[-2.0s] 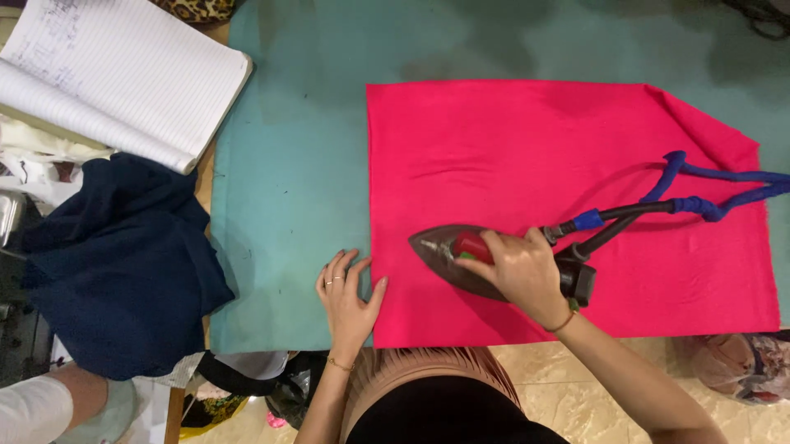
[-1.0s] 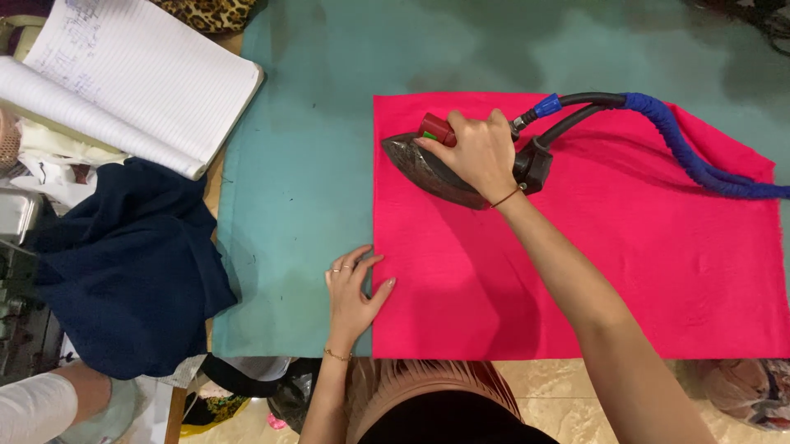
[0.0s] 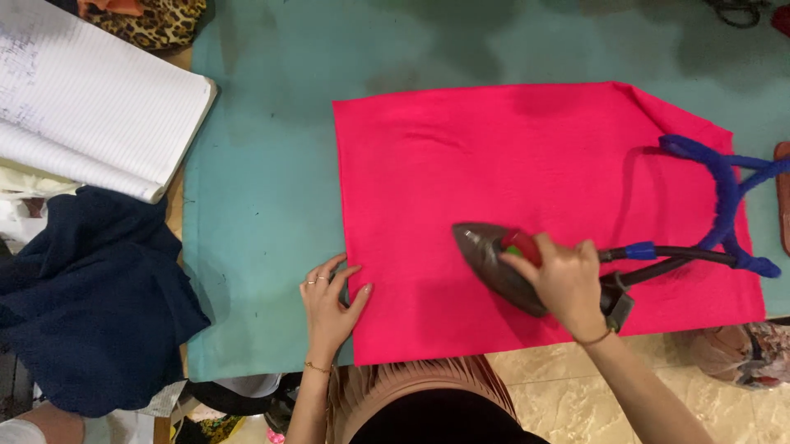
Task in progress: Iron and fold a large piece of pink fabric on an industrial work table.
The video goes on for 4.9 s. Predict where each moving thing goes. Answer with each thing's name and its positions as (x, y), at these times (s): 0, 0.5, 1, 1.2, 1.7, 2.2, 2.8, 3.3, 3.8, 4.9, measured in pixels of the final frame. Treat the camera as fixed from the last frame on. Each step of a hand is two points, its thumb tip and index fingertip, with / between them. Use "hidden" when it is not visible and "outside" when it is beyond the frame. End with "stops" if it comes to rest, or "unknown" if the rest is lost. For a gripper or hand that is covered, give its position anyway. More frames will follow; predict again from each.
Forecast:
steam iron with red handle: (537, 274) (506, 160) (432, 136) (431, 138) (459, 137) (515, 210) (420, 162) (418, 161) (411, 145) (398, 173)
right hand: (501, 260)/(534, 251) (475, 128)/(508, 123) (386, 111)/(424, 106) (386, 114)/(423, 107) (417, 114)/(451, 103) (484, 200)/(511, 182) (378, 144)/(413, 137) (373, 142)/(409, 133) (367, 122)/(404, 119) (352, 153)/(392, 150)

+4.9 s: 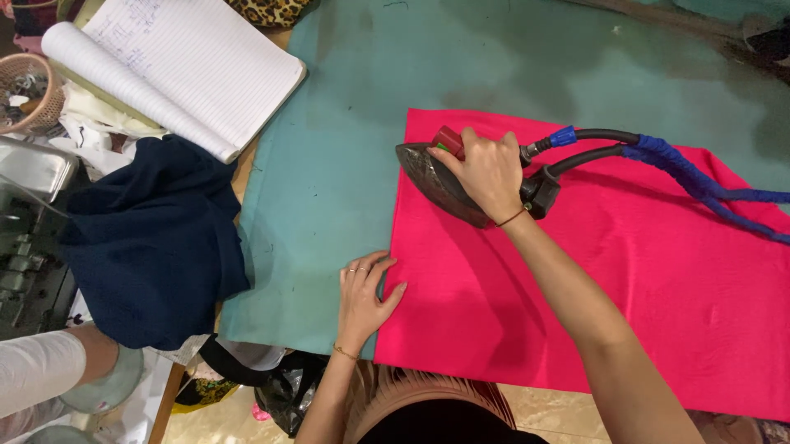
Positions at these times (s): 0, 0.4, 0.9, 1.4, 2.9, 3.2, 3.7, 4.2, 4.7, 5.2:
steam iron with red handle: (470, 179) (475, 156) (512, 277) (588, 293) (520, 162) (500, 155) (506, 163) (535, 273) (556, 195) (630, 211)
right hand: (432, 150)/(470, 156) (438, 127)/(474, 129) (475, 274)/(503, 250) (555, 271)/(593, 269) (486, 127)/(520, 128) (465, 122)/(500, 125) (473, 131)/(505, 132) (495, 268)/(527, 252) (521, 185)/(555, 170) (597, 193)/(628, 178)

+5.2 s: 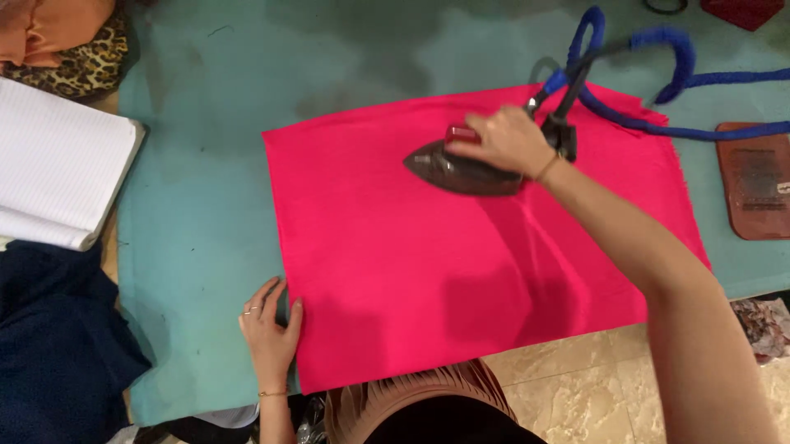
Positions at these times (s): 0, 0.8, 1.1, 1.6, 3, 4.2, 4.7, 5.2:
steam iron with red handle: (488, 160) (503, 193) (499, 193) (494, 193) (760, 206) (782, 203) stops
large pink fabric: (484, 229) (484, 229) (484, 229) (484, 229) (428, 237) (468, 236) (472, 247) (487, 253)
left hand: (300, 301)/(283, 282) (317, 302)/(293, 289) (316, 303)/(293, 297) (319, 299)/(289, 287) (265, 332)/(250, 328) (287, 322)/(290, 317) (303, 362)/(311, 355) (255, 397)/(255, 384)
right hand: (452, 154)/(477, 131) (466, 192)/(495, 173) (463, 188)/(491, 168) (474, 190)/(484, 170) (758, 184)/outside (699, 211)/(686, 218) (692, 285)/(691, 292) (770, 274)/(765, 264)

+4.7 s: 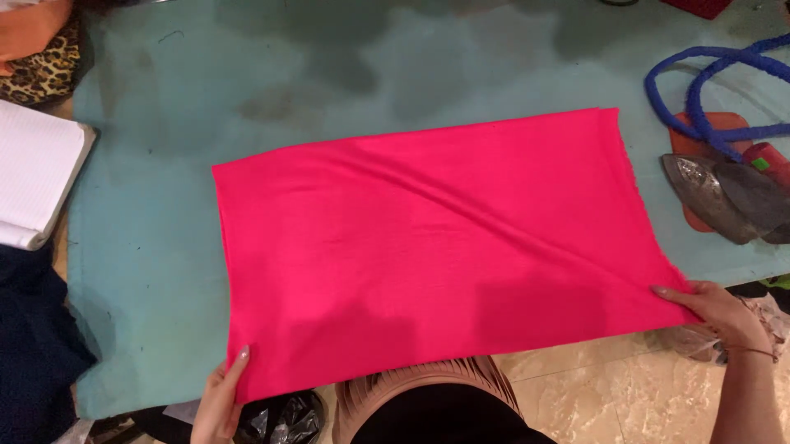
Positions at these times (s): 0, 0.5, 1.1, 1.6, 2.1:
large pink fabric: (434, 247) (441, 252) (444, 252) (445, 264) (501, 397)
left hand: (236, 354)/(249, 348) (182, 384)/(185, 372) (206, 349)/(209, 344) (165, 407)/(172, 399) (165, 339)/(142, 340)
right hand: (660, 287)/(663, 295) (735, 273)/(731, 263) (699, 273)/(696, 265) (763, 305)/(770, 298) outside

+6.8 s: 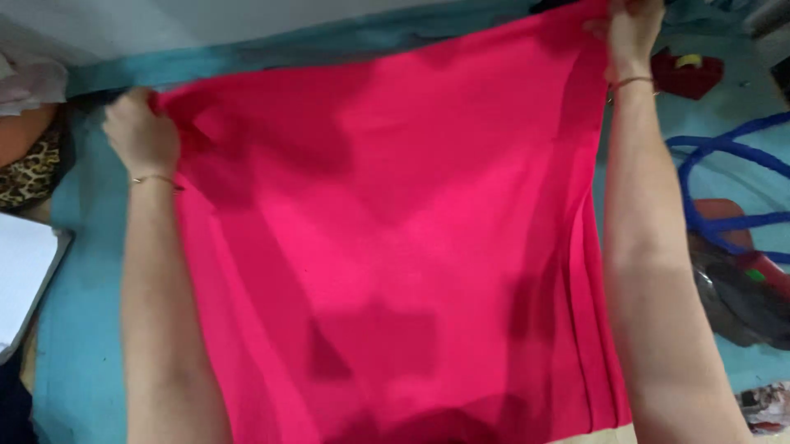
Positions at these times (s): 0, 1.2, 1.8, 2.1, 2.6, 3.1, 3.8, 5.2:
steam iron with red handle: (748, 290) (748, 290) (748, 290) (748, 290) (748, 290) (693, 300) (509, 273) (510, 298)
large pink fabric: (401, 247) (358, 260) (355, 277) stops
left hand: (147, 116)/(157, 101) (310, 340)/(284, 307) (348, 350)/(320, 314) (469, 357)/(457, 312) (519, 419)/(520, 365) outside/(530, 393) (442, 362)/(423, 319) (347, 282)/(315, 258)

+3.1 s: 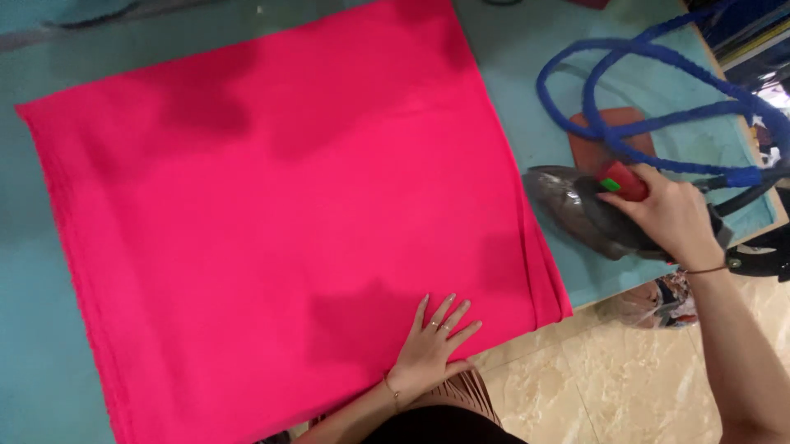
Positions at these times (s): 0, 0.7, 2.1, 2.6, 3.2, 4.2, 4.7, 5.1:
steam iron with red handle: (621, 213) (448, 205) (450, 229) (339, 197) (263, 145) (396, 251) stops
left hand: (475, 366)/(478, 319) (392, 302)/(370, 263) (287, 235)/(249, 214) (232, 242)/(195, 225) (175, 248)/(132, 240) (175, 220)/(140, 205) (171, 207)/(147, 197) (169, 203)/(145, 192)
right hand: (601, 197)/(624, 176) (418, 182)/(450, 173) (420, 203)/(439, 177) (298, 178)/(325, 160) (210, 111)/(243, 97) (393, 112)/(389, 94) (332, 50)/(341, 32) (327, 41)/(322, 13)

